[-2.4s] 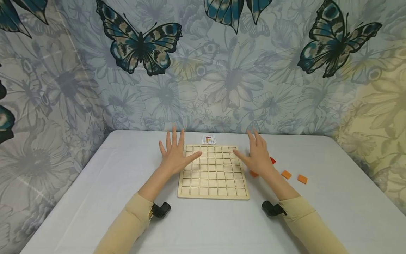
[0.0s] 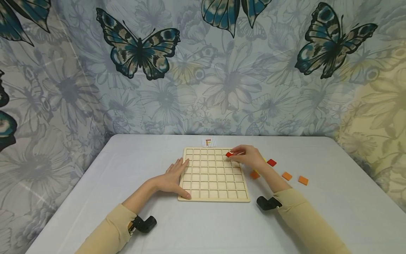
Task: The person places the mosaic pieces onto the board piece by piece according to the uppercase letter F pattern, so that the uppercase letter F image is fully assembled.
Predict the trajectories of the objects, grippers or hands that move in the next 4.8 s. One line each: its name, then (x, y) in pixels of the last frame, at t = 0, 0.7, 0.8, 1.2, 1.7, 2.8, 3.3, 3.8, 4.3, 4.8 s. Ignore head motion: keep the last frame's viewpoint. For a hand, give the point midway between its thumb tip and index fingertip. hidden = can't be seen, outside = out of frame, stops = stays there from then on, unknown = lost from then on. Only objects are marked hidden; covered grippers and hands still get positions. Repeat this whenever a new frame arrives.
red square tile: (229, 155) (212, 157) (210, 157) (206, 157) stops
right hand: (236, 155) (218, 158) (216, 159) (212, 158) (212, 157) (227, 153) (254, 155) (274, 161) (277, 159) (276, 157)

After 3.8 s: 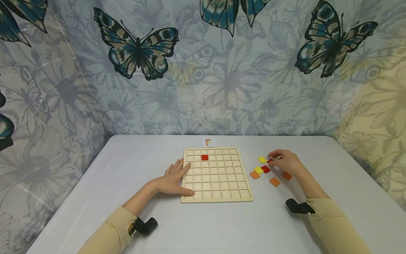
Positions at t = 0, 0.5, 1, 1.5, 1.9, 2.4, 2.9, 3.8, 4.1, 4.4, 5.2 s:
red square tile: (271, 161) (270, 159) (269, 157) (259, 154) (249, 154) (236, 154) (224, 156) (212, 157) stops
right hand: (274, 160) (277, 159) (276, 157) (266, 155) (256, 154) (243, 154) (230, 157) (218, 156) (219, 156) (224, 153) (262, 165)

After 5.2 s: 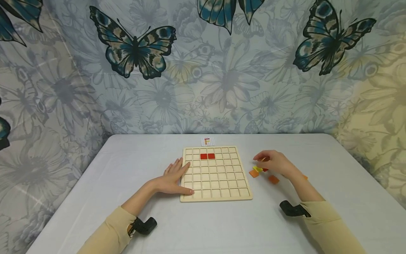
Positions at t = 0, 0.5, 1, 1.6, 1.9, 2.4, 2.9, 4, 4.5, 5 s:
red square tile: (265, 169) (264, 166) (264, 165) (262, 164) (255, 161) (241, 159) (229, 157) (218, 155) stops
right hand: (261, 163) (268, 168) (270, 166) (269, 164) (262, 161) (248, 158) (235, 157) (225, 155) (232, 154) (250, 164)

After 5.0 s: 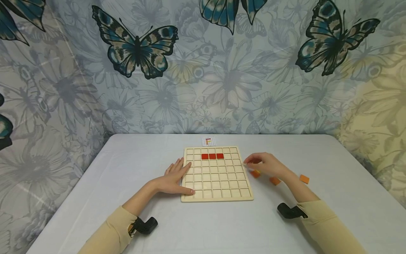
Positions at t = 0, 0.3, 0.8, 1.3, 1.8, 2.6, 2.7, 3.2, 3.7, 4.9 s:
orange square tile: (256, 174) (256, 174) (254, 172) (254, 171) (248, 170) (231, 169) (229, 170) (220, 169) (211, 166) (205, 163)
right hand: (252, 165) (258, 173) (260, 173) (260, 172) (255, 170) (236, 170) (234, 170) (226, 169) (216, 167) (213, 162)

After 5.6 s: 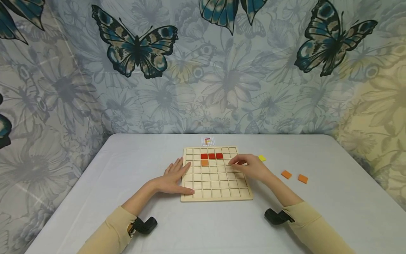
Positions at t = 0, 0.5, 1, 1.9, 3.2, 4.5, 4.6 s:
orange square tile: (274, 181) (274, 181) (274, 181) (265, 179) (261, 178) (227, 174) (225, 173)
right hand: (236, 166) (254, 170) (274, 179) (271, 180) (267, 178) (233, 175) (231, 175)

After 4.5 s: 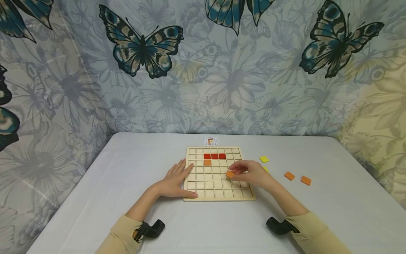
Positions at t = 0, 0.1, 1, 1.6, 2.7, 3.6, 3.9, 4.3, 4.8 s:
orange square tile: (230, 174) (228, 174) (211, 170) stops
orange square tile: (289, 176) (289, 176) (289, 176) (289, 176) (289, 176) (289, 175) (289, 174) (281, 173) (280, 174)
right hand: (236, 175) (234, 175) (216, 171) (214, 170) (253, 166) (287, 170) (292, 173) (286, 174) (285, 175)

